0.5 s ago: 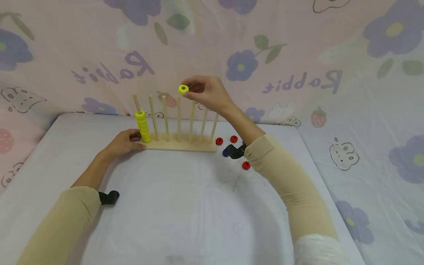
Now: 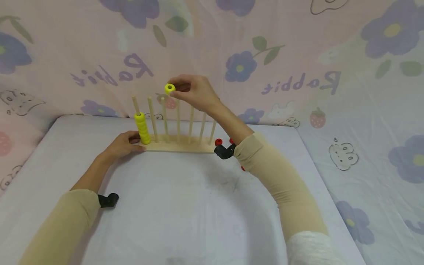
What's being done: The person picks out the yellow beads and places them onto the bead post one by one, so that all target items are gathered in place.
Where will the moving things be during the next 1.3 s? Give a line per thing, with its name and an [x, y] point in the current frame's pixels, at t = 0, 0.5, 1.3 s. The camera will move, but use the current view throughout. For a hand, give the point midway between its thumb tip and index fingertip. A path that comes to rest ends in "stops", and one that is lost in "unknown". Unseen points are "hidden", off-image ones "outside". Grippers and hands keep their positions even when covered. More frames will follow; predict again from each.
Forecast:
yellow bead: [170, 88] [150, 88] [133, 91]
right hand: [169, 89] [148, 88] [132, 91]

